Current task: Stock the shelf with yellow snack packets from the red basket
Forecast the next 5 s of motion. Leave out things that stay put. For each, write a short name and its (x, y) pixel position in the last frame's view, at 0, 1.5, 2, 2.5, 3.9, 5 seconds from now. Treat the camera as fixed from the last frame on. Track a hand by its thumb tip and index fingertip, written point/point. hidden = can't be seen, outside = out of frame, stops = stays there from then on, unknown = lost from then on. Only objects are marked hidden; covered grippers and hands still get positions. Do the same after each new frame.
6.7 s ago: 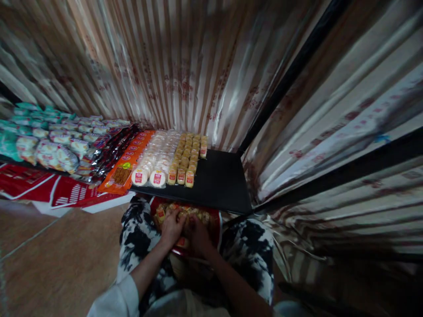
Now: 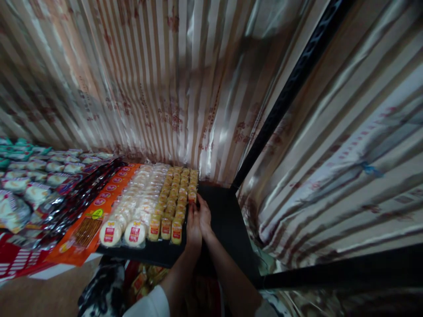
yellow snack packet: hidden hidden hidden hidden (198, 246) (191, 207)
left hand: (196, 212)/(193, 205) (176, 305)/(180, 293) unknown
right hand: (195, 204)/(196, 195) (188, 294)/(182, 284) (189, 302)/(185, 285) (188, 305)/(186, 290) (201, 251)/(202, 244) (194, 210)/(196, 200)

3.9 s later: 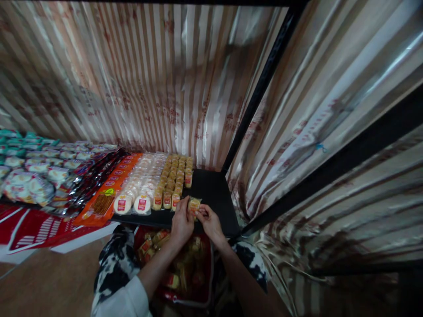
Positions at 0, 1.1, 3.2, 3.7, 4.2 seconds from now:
yellow snack packet: (194, 208) (188, 184) stops
yellow snack packet: hidden hidden hidden (175, 249) (177, 238)
left hand: (190, 212)/(189, 197) (191, 197)/(189, 190) (173, 247)/(175, 241) (168, 243)/(169, 250) (175, 233)/(175, 229)
right hand: (196, 212)/(197, 208) (190, 187)/(192, 180) (184, 244)/(178, 237) (184, 247)/(181, 242) (184, 242)/(181, 238)

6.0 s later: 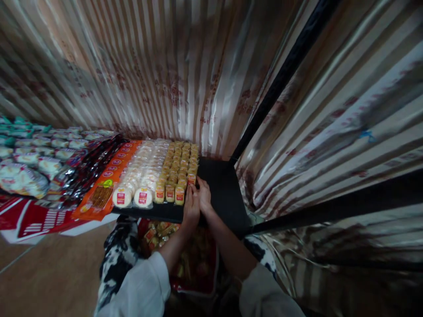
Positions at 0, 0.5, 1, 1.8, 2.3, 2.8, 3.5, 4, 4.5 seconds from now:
yellow snack packet: hidden hidden hidden (195, 239) (195, 192) (192, 186) stops
left hand: (195, 194)/(192, 186) (185, 234)/(190, 229) (187, 271)/(190, 271) (187, 246)/(192, 236) (195, 212)/(195, 199) (194, 201)/(192, 192) (193, 202)/(192, 192) (185, 237)/(191, 231) unknown
right hand: (192, 185)/(196, 176) (195, 214)/(193, 207) (193, 264)/(188, 258) (199, 243)/(198, 233) (199, 196)/(199, 189) (195, 189)/(197, 180) (195, 192)/(196, 186) (196, 229)/(191, 226) (199, 265)/(195, 266)

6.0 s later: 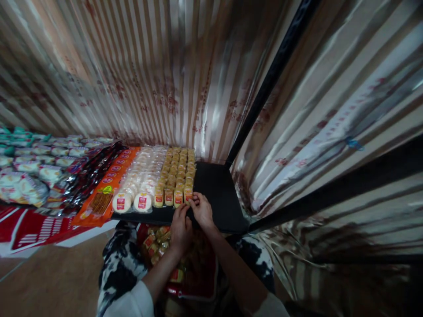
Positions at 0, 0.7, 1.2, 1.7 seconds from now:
left hand: (185, 219)/(189, 207) (185, 218)/(190, 205) (174, 246)/(181, 246) (163, 271)/(168, 267)
right hand: (191, 199)/(192, 196) (191, 198)/(191, 189) (194, 231)/(191, 224) (183, 279)/(176, 274)

